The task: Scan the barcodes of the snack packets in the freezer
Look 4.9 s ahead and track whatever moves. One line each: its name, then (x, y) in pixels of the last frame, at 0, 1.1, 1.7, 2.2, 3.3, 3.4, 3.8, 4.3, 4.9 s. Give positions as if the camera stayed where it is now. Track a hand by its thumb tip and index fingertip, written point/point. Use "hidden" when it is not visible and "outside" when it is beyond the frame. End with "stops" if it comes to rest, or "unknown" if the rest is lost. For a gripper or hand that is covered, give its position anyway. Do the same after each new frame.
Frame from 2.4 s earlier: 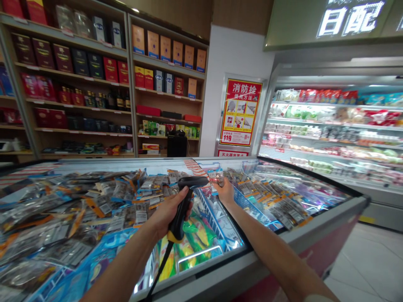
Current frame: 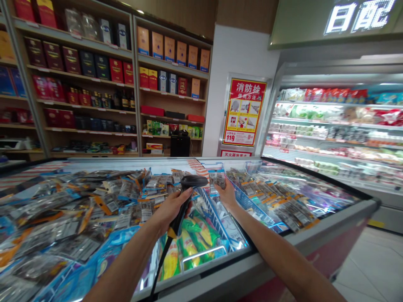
black and yellow barcode scanner: (186, 193) (162, 185) (165, 186) (178, 191) (210, 191) (212, 190) (211, 188) (175, 186) (182, 191)
clear snack packet with blue trim: (217, 179) hidden (192, 183) hidden hidden hidden hidden hidden hidden
clear snack packet with orange trim: hidden hidden hidden (248, 183) (230, 177) (230, 177) (228, 178) hidden hidden
left hand: (193, 188)/(192, 202) (172, 181)/(168, 193) (175, 182)/(171, 195) (187, 187)/(182, 201) (214, 185)/(213, 197) (216, 185)/(214, 198) (215, 184)/(213, 196) (181, 182)/(180, 197) (190, 187)/(186, 201)

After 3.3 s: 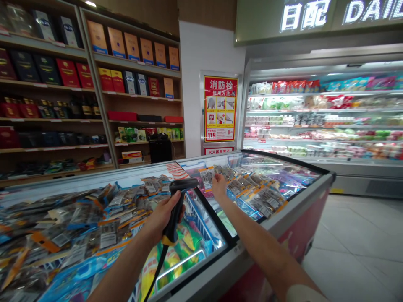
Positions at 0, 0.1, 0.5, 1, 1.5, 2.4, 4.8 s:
black and yellow barcode scanner: (178, 199) (180, 197) (179, 196) (138, 202) (147, 205) (155, 208) (128, 202)
clear snack packet with orange trim: hidden hidden hidden hidden hidden (227, 185) (181, 182)
left hand: (182, 191)/(184, 204) (183, 192)/(185, 205) (182, 190)/(183, 203) (145, 196)/(146, 212) (155, 199)/(154, 215) (159, 203)/(159, 216) (137, 194)/(140, 209)

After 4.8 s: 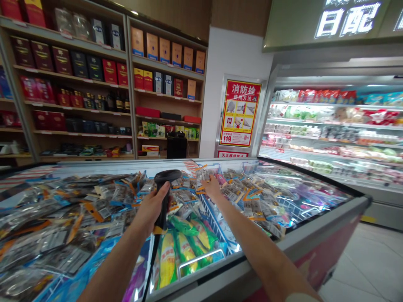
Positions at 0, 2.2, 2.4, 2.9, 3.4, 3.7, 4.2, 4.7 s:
black and yellow barcode scanner: (164, 189) (181, 196) (182, 197) (178, 196) (159, 190) (163, 190) (179, 198) (178, 196)
clear snack packet with orange trim: hidden (212, 182) (210, 183) (209, 183) (190, 180) (188, 183) hidden hidden
left hand: (172, 183)/(172, 198) (184, 190)/(186, 204) (186, 191)/(188, 205) (183, 190)/(184, 205) (167, 182)/(167, 196) (171, 183)/(172, 198) (185, 191)/(184, 206) (182, 189)/(182, 202)
right hand: (201, 181)/(203, 177) (213, 182)/(213, 178) (213, 182)/(212, 179) (211, 182)/(210, 178) (197, 175)/(198, 170) (201, 177)/(202, 173) unknown

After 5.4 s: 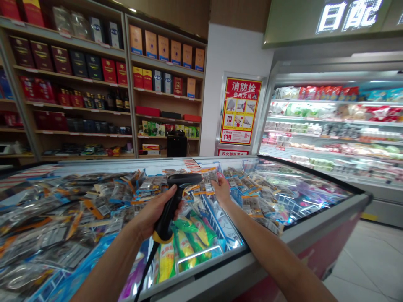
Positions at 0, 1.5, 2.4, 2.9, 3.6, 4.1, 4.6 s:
black and yellow barcode scanner: (176, 193) (149, 184) (171, 194) (168, 192) (172, 190) (155, 185) (158, 186)
clear snack packet with orange trim: (210, 180) (185, 179) hidden hidden hidden hidden hidden
clear snack packet with blue trim: hidden hidden hidden (220, 171) (205, 179) (199, 175) (185, 178)
left hand: (178, 187)/(183, 200) (154, 178)/(158, 192) (174, 188)/(177, 201) (170, 185)/(173, 197) (173, 185)/(177, 196) (158, 179)/(164, 189) (160, 181)/(164, 192)
right hand: (212, 180)/(213, 179) (192, 176)/(194, 172) (234, 186)/(238, 181) (221, 179)/(221, 175) (205, 187)/(205, 181) (201, 179)/(200, 175) (191, 176)/(192, 173)

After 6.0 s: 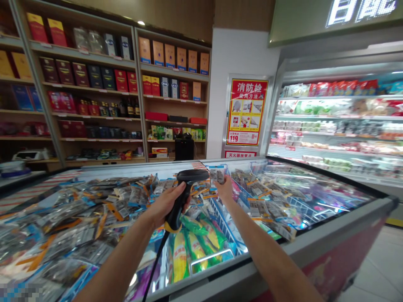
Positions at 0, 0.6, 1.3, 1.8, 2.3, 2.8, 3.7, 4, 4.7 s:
black and yellow barcode scanner: (184, 188) (187, 197) (171, 190) (174, 192) (190, 198) (183, 195) (181, 194) (159, 191) (155, 200)
clear snack packet with orange trim: hidden hidden hidden hidden (255, 207) (232, 183) (216, 183) (209, 181) (197, 183)
left hand: (185, 185)/(189, 197) (190, 192)/(192, 207) (175, 186)/(177, 200) (179, 188)/(179, 201) (195, 195)/(193, 209) (187, 192)/(189, 205) (185, 190)/(187, 204) (165, 188)/(167, 202) (161, 195)/(162, 207)
right hand: (215, 181)/(220, 179) (214, 186)/(218, 184) (216, 186)/(217, 179) (215, 182)/(216, 181) (250, 207)/(260, 203) (235, 184)/(235, 180) (217, 185)/(218, 180) (212, 180)/(214, 174) (205, 180)/(206, 173)

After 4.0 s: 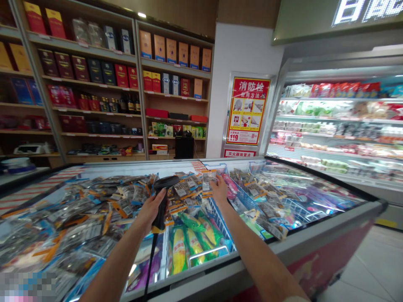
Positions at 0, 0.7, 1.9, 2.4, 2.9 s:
black and yellow barcode scanner: (162, 192) (158, 201) (177, 196) (173, 196) (181, 195)
clear snack packet with orange trim: (208, 182) (197, 184) hidden hidden hidden
clear snack packet with dark contents: hidden hidden (244, 191) (228, 186) (212, 182)
left hand: (167, 190)/(169, 203) (163, 196)/(164, 207) (182, 193)/(182, 204) (177, 193)/(178, 205) (185, 191)/(186, 205)
right hand: (211, 181)/(214, 175) (204, 181)/(206, 174) (243, 203)/(249, 200) unknown

